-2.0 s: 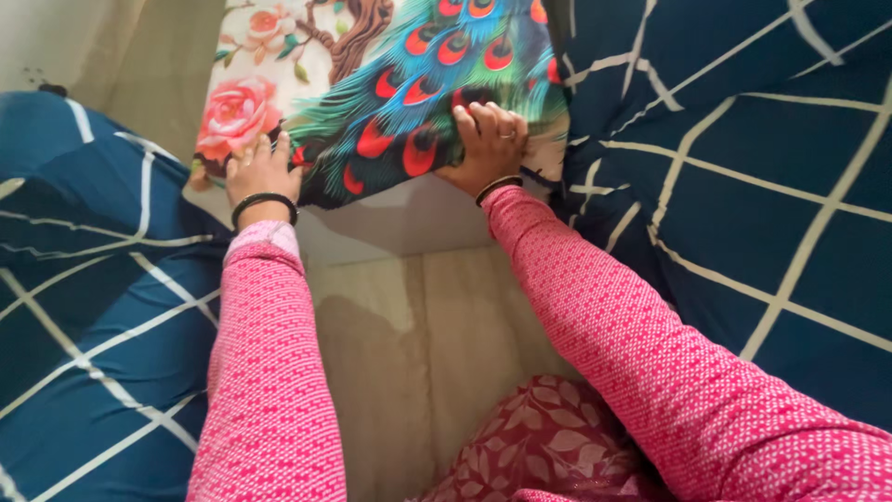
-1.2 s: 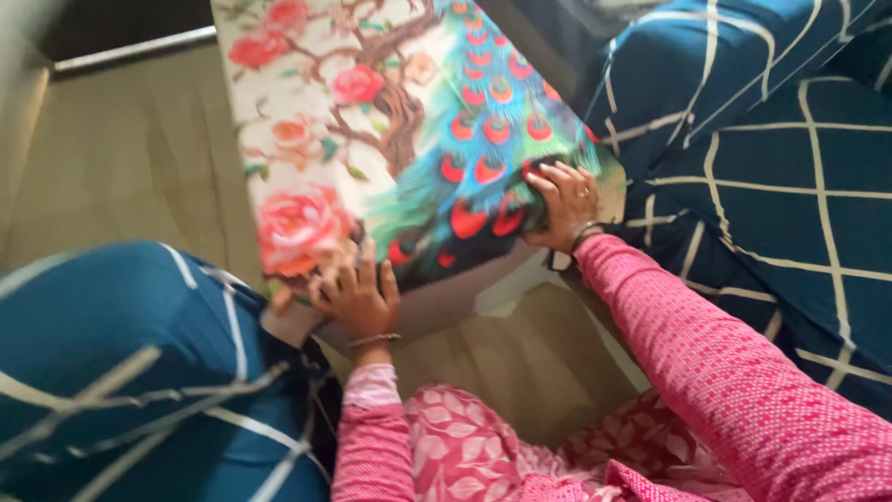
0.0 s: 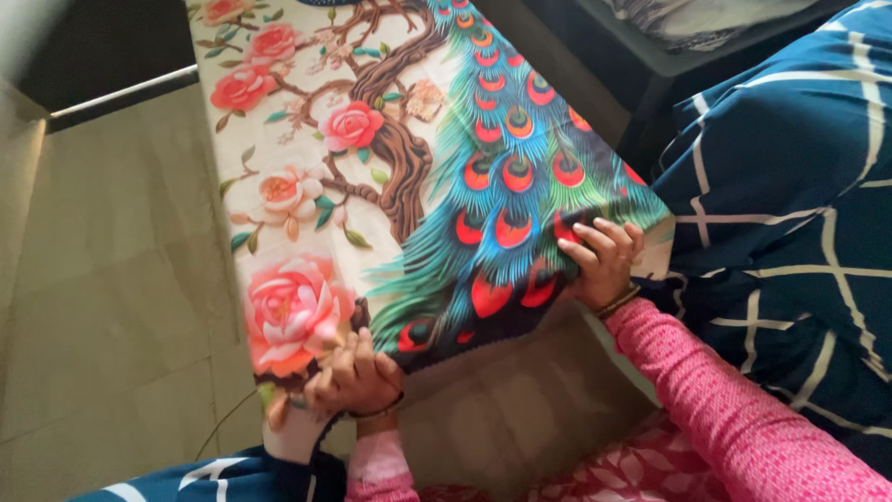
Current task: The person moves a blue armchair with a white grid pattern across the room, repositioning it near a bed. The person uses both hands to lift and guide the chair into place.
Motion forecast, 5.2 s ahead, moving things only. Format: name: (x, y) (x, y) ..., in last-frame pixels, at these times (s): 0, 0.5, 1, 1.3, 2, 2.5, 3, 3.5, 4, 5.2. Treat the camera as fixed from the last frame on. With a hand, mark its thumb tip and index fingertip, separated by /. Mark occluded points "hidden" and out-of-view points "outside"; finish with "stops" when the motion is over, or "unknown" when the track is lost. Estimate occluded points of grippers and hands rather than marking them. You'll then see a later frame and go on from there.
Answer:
table with peacock-print cloth: (404, 153) (426, 172) (458, 197) (471, 230) (358, 160) (358, 160) (358, 160) (358, 160) (358, 160) hidden
blue armchair with white grid pattern: (815, 244) (815, 244) (815, 244) (815, 244) (815, 244) outside outside outside outside outside
left hand: (377, 349)/(363, 329) (387, 360)/(370, 341) (397, 367)/(374, 352) (402, 373)/(375, 367) outside outside outside outside outside outside
right hand: (542, 278)/(561, 241) (550, 302)/(575, 249) (570, 307)/(598, 260) (630, 354)/(624, 300) outside outside outside outside outside outside

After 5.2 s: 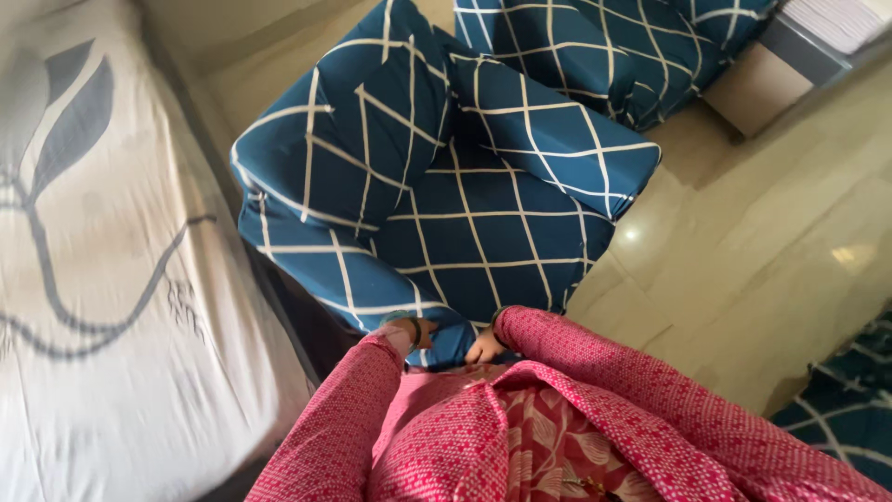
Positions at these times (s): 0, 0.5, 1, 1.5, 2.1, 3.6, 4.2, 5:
blue armchair with white grid pattern: (439, 202) (407, 157) (406, 161) (364, 119) (328, 79) (379, 114) (362, 71) outside
left hand: (425, 346)/(433, 330) (378, 272)/(398, 266) (365, 196)/(381, 186) (254, 111)/(244, 64) (246, 50)/(237, 26) (271, 86)/(252, 40) (258, 45)/(250, 6) outside
right hand: (476, 366)/(467, 356) (423, 297)/(425, 283) (413, 295)/(430, 276) (268, 119)/(271, 102) (219, 29)/(225, 18) (254, 54)/(262, 41) (258, 29)/(263, 10) outside

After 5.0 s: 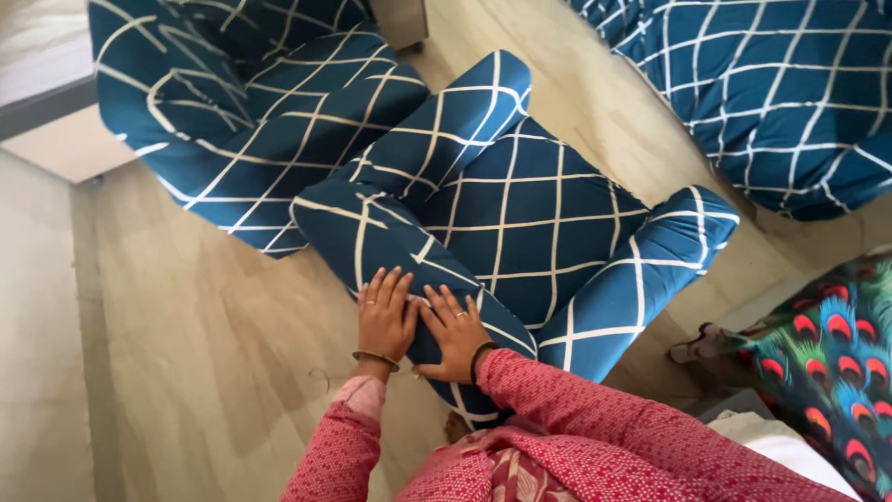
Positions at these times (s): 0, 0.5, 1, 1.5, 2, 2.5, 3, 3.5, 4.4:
blue armchair with white grid pattern: (502, 244) (480, 240) (481, 237) (488, 226) (514, 196) (537, 169) (558, 146) (557, 142) (550, 139)
left hand: (413, 303)/(409, 283) (433, 328)/(433, 287) (417, 361)/(438, 302) (423, 360)/(441, 303) (468, 327)/(484, 267) (516, 287)/(526, 227) (529, 252)/(543, 193) (529, 252)/(551, 197) (464, 159)/(467, 144)
right hand: (418, 369)/(423, 300) (421, 354)/(447, 286) (440, 378)/(485, 340) (448, 373)/(492, 344) (497, 334)/(536, 302) (546, 286)/(581, 254) (569, 243)/(598, 213) (585, 241)/(602, 212) (482, 204)/(520, 171)

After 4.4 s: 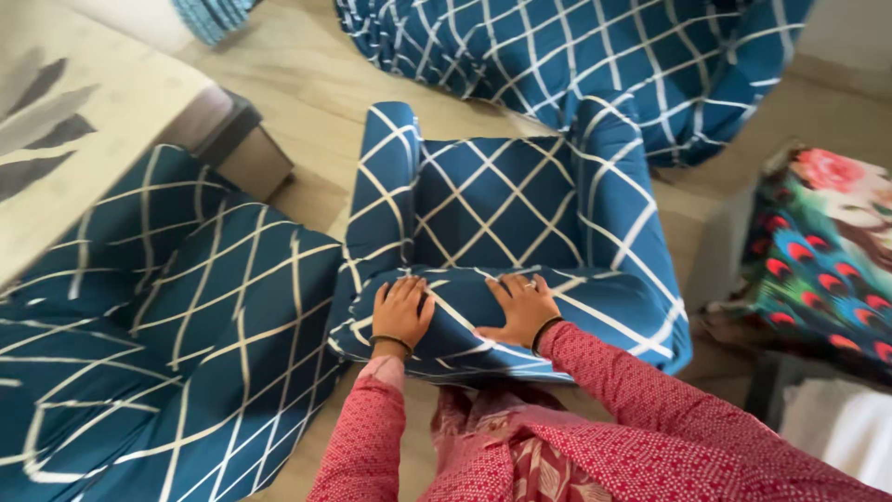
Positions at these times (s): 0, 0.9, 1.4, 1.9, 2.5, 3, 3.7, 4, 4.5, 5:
blue armchair with white grid pattern: (502, 237) (504, 235) (496, 227) (497, 204) (489, 190) (497, 170) (505, 145) (505, 141) (508, 163) (499, 188)
left hand: (433, 296)/(425, 279) (431, 319)/(430, 298) (415, 336)/(412, 284) (433, 293)/(423, 251) (421, 291)/(424, 227) (425, 259)/(417, 211) (429, 221)/(423, 177) (418, 219)/(412, 175) (391, 206)/(385, 170) (360, 201)/(352, 177)
right hand: (480, 334)/(492, 279) (413, 354)/(410, 279) (415, 351)/(411, 279) (417, 312)/(423, 247) (403, 281)/(411, 231) (412, 255)/(418, 205) (414, 215)/(424, 168) (405, 208)/(415, 164) (447, 221)/(443, 168) (534, 235)/(534, 172)

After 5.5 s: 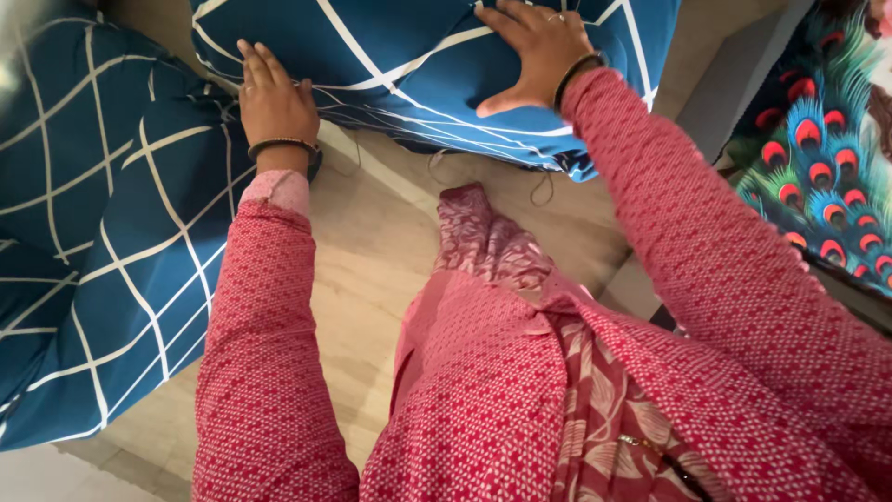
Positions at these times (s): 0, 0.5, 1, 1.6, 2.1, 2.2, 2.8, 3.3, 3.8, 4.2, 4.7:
blue armchair with white grid pattern: (432, 49) outside outside outside outside outside outside outside outside outside outside
left hand: (306, 81)/(256, 44) (320, 90)/(265, 69) (481, 75)/(463, 33) (485, 88)/(451, 63) (459, 66)/(413, 53) (443, 60)/(399, 46) (351, 19)/outside outside (312, 6)/outside outside outside
right hand: (486, 117)/(484, 11) (504, 99)/(483, 16) (499, 86)/(483, 22) (568, 153)/(541, 104) (525, 150)/(496, 104) (510, 147)/(480, 99) (408, 115)/(375, 59) (396, 88)/(335, 25) (402, 87)/(333, 32) (384, 69)/(318, 11) (344, 12)/outside

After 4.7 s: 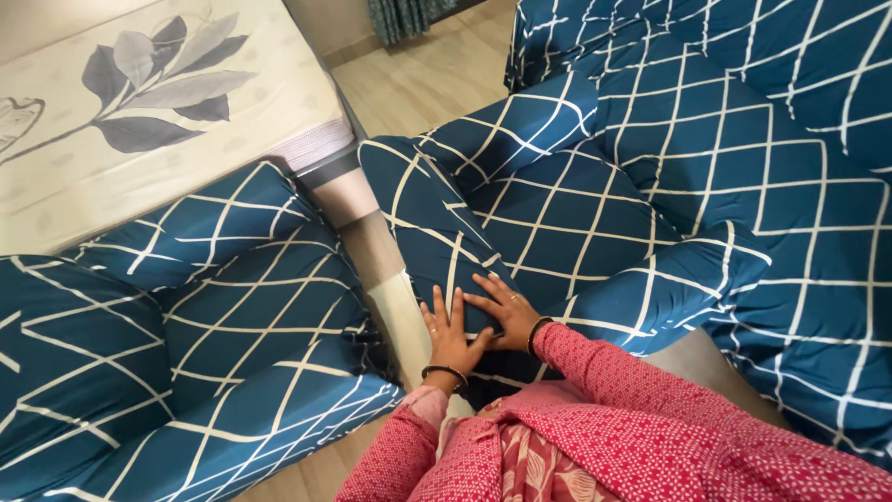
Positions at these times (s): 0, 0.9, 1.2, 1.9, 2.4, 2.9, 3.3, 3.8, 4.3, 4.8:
blue armchair with white grid pattern: (544, 237) (541, 209) (539, 206) (541, 204) (532, 192) (513, 185) (498, 175) (486, 165) stops
left hand: (490, 333)/(458, 290) (473, 319)/(443, 266) (466, 319)/(439, 267) (474, 269)/(439, 240) (465, 244)/(421, 214) (444, 233)/(403, 206) (421, 222)/(387, 201) (416, 218)/(387, 204) (434, 233)/(405, 198) (432, 231)/(404, 198)
right hand: (487, 345)/(466, 294) (465, 323)/(450, 272) (462, 325)/(443, 274) (480, 271)/(453, 250) (417, 252)/(403, 229) (398, 242)/(384, 212) (387, 233)/(369, 197) (385, 225)/(366, 192) (384, 221)/(362, 201) (377, 221)/(367, 206)

